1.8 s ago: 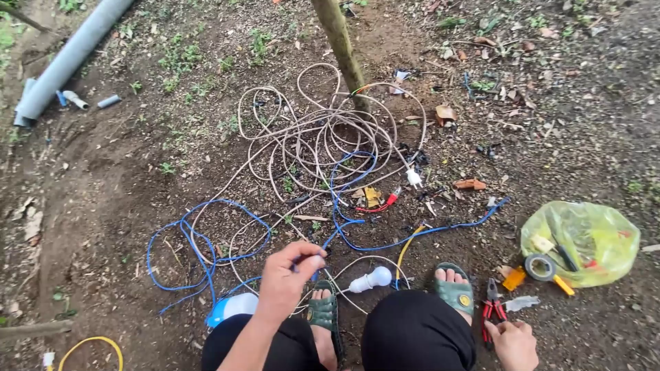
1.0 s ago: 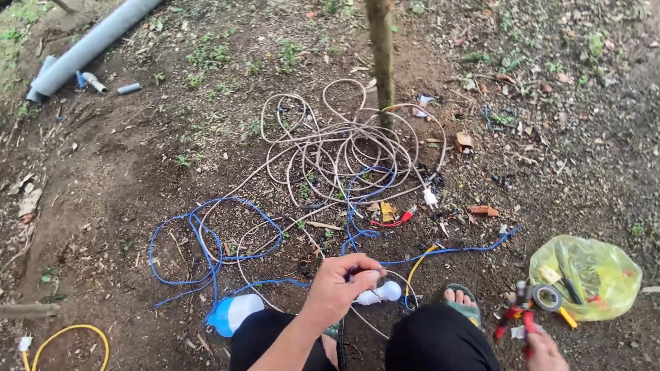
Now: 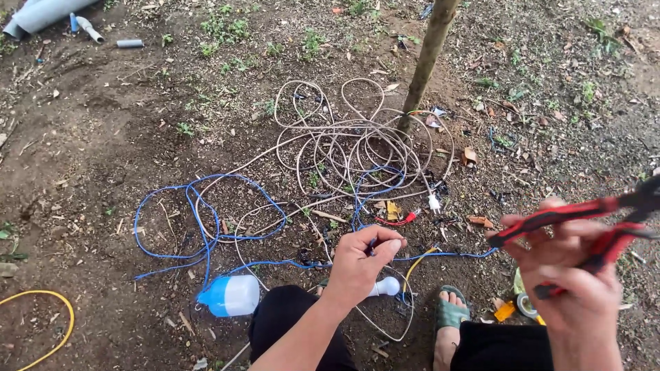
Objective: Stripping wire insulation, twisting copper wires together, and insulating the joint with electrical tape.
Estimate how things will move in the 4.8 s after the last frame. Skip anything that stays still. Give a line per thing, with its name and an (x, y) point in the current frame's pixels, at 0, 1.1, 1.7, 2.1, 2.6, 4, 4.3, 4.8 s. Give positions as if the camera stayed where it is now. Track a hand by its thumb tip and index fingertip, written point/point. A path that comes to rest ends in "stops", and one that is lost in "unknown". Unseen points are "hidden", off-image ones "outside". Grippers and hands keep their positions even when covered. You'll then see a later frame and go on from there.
red and black pliers: (608, 222) (453, 284) (451, 289) (438, 296) (432, 286) (430, 291) (432, 300) (434, 318)
blue insulated wire: (280, 262) (291, 251) (297, 250) (292, 259) stops
blue insulated wire: (356, 216) (371, 240) (373, 241) (369, 239) (368, 241) (371, 243) stops
left hand: (397, 243)/(405, 244) (410, 280)/(408, 279) (416, 284)/(413, 295) (412, 271)/(416, 274) (411, 276)/(410, 285) (410, 281)/(415, 289) (405, 294)/(413, 300) (409, 313)/(415, 319)
right hand: (543, 276)/(568, 232) (483, 293)/(474, 287) (462, 298)/(460, 295) (441, 346)/(418, 319) (438, 309)/(426, 293) (440, 315)/(423, 293) (440, 314)/(438, 304) (456, 324)/(441, 313)

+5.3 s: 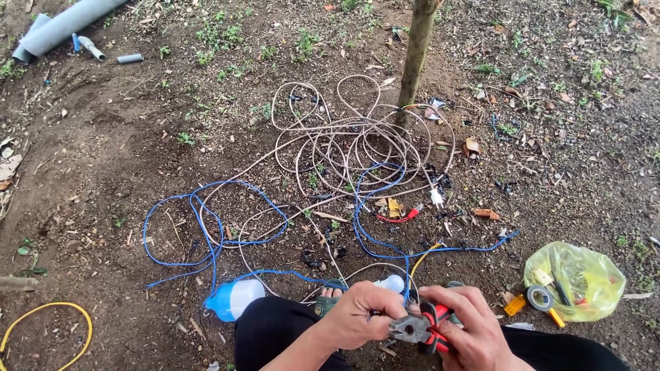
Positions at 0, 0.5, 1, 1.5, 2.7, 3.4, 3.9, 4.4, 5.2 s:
red and black pliers: (427, 329) (430, 331) (423, 322) (427, 326) (428, 307) (418, 300) (418, 302) (456, 265) (641, 296)
blue insulated wire: (283, 272) (283, 276) (283, 277) (285, 279) (297, 263) (289, 272) (287, 276) (282, 274) (303, 261)
blue insulated wire: (363, 246) (363, 248) (365, 251) (367, 247) (376, 246) (371, 248) (370, 246) (365, 243) (386, 238)
left hand: (397, 323)/(402, 332) (406, 330)/(404, 334) (402, 324)/(402, 326) (395, 327)/(406, 328) (399, 298)/(408, 299) (383, 298)/(389, 299) (386, 301)/(389, 298) (383, 270)/(382, 274) (378, 261)/(379, 265)
right hand: (437, 341)/(424, 317) (443, 344)/(436, 333) (434, 329)/(421, 307) (443, 327)/(442, 315) (445, 309)/(449, 313) (438, 299)/(427, 284) (445, 307)/(448, 310) (439, 304)/(426, 272) (608, 303)/(617, 297)

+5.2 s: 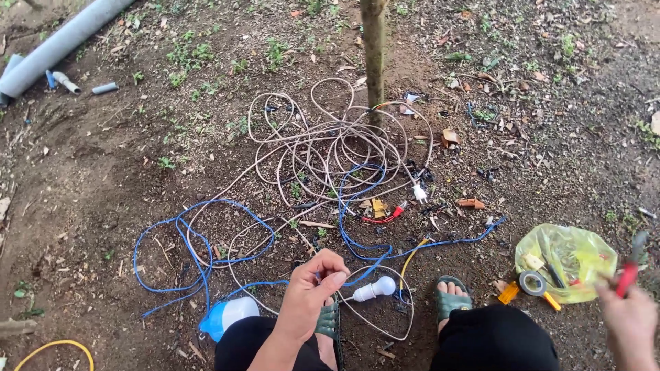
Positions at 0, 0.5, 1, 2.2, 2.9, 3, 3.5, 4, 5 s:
red and black pliers: (628, 272) (554, 308) (533, 316) stops
blue insulated wire: (268, 283) (292, 268) (281, 279) (224, 299) (227, 298) (228, 298) (235, 297) stops
blue insulated wire: (351, 249) (374, 236) (361, 231) (309, 225) (311, 235) (311, 235) (313, 236) stops
left hand: (345, 274)/(346, 278) (358, 260)/(359, 262) (373, 256)/(376, 258) (331, 262)/(341, 232) (351, 261)/(347, 256) (355, 262)/(350, 260) (361, 267)/(352, 262) (365, 270)/(354, 262) (363, 263)/(351, 260)
right hand: (596, 282)/(604, 275) (533, 320)/(543, 332) (487, 247)/(488, 224) (369, 255)/(367, 258) (373, 260)/(371, 250) (374, 264)/(375, 245) (375, 269)/(372, 260) (378, 264)/(378, 264) (372, 267)/(376, 267)

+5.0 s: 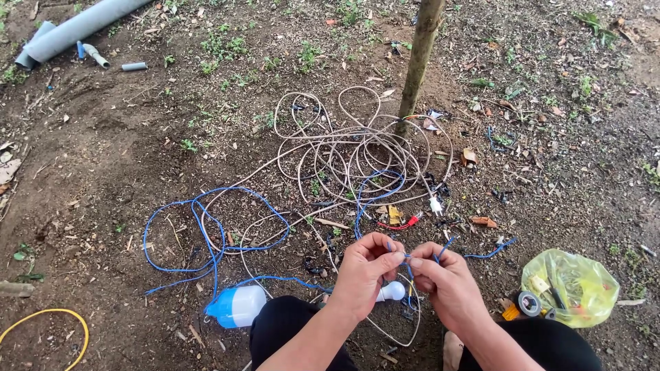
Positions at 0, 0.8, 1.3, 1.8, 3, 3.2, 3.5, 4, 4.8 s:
left hand: (403, 257)/(392, 252) (404, 257)/(392, 252) (411, 262)/(402, 257) (412, 262)/(401, 258) (407, 267)/(397, 259) (410, 272)/(399, 264) (407, 277)/(404, 273) (400, 276)/(392, 269) (390, 278)/(398, 280)
right hand: (409, 262)/(413, 263) (414, 260)/(418, 255) (420, 259)/(424, 259) (489, 211)/(489, 216) (419, 272)/(418, 257) (418, 270)/(416, 261) (417, 278)/(415, 278) (424, 282)/(428, 260) (424, 284)/(428, 303)

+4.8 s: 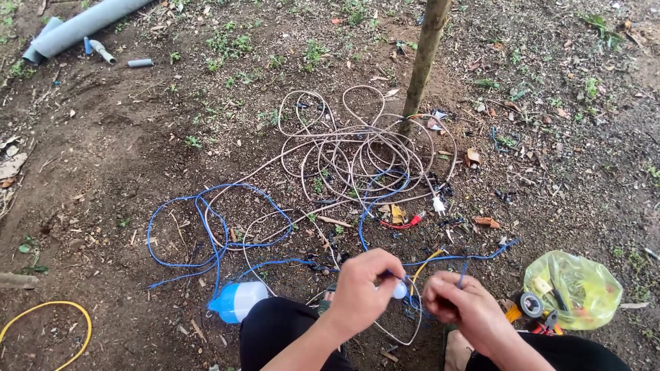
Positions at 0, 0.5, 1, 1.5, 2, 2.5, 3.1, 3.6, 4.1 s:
blue insulated wire: (285, 261) (284, 274) (284, 274) (292, 255) (284, 284) (292, 257) (288, 276) stops
left hand: (393, 277)/(402, 278) (407, 292)/(411, 287) (411, 306)/(408, 312) (412, 300)/(419, 306) (410, 290)/(403, 296) (417, 294)/(417, 297) (428, 285)/(422, 271) (425, 274)/(424, 276) (421, 267)/(419, 267)
right hand: (427, 283)/(431, 302) (435, 290)/(417, 288) (417, 307)/(425, 317) (427, 312)/(433, 329) (420, 300)/(419, 279) (426, 298)/(432, 315) (423, 289)/(418, 292) (416, 290)/(414, 295) (427, 279)/(429, 269)

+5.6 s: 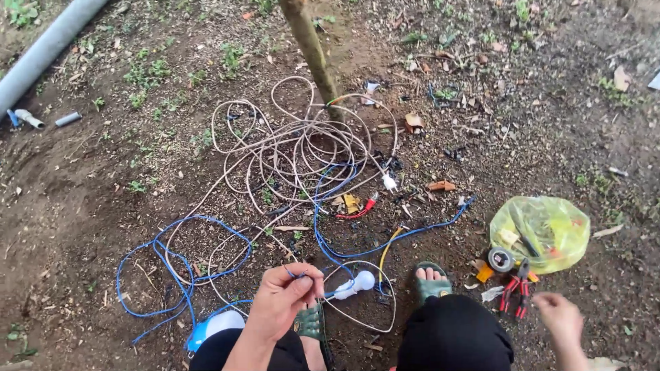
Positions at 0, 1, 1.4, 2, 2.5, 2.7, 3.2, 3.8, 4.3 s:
red and black pliers: (519, 283) (529, 271) (419, 238) (337, 273) (331, 305) (333, 307) (335, 313) (337, 314) (341, 307)
blue insulated wire: (237, 303) (252, 283) (190, 333) (159, 342) (167, 334) (175, 332) (171, 331) (170, 334) (169, 341)
blue insulated wire: (330, 250) (333, 240) (262, 248) (230, 270) (252, 279) (258, 275) (254, 277) (255, 278) (254, 284)
left hand: (311, 281)/(320, 276) (332, 258)/(336, 258) (294, 267)/(293, 265) (261, 306)/(260, 304) (276, 327)/(277, 325) (282, 326)/(281, 323) (281, 338)/(279, 337) (279, 336)/(278, 336) (280, 330)/(280, 332)
right hand: (533, 295)/(536, 296) (521, 294)/(522, 297) (427, 277)/(428, 269) (342, 305)/(332, 285) (343, 321)/(318, 308) (361, 316)/(325, 306) (359, 315)/(330, 305) (349, 313)/(358, 309) (358, 304)/(359, 306)

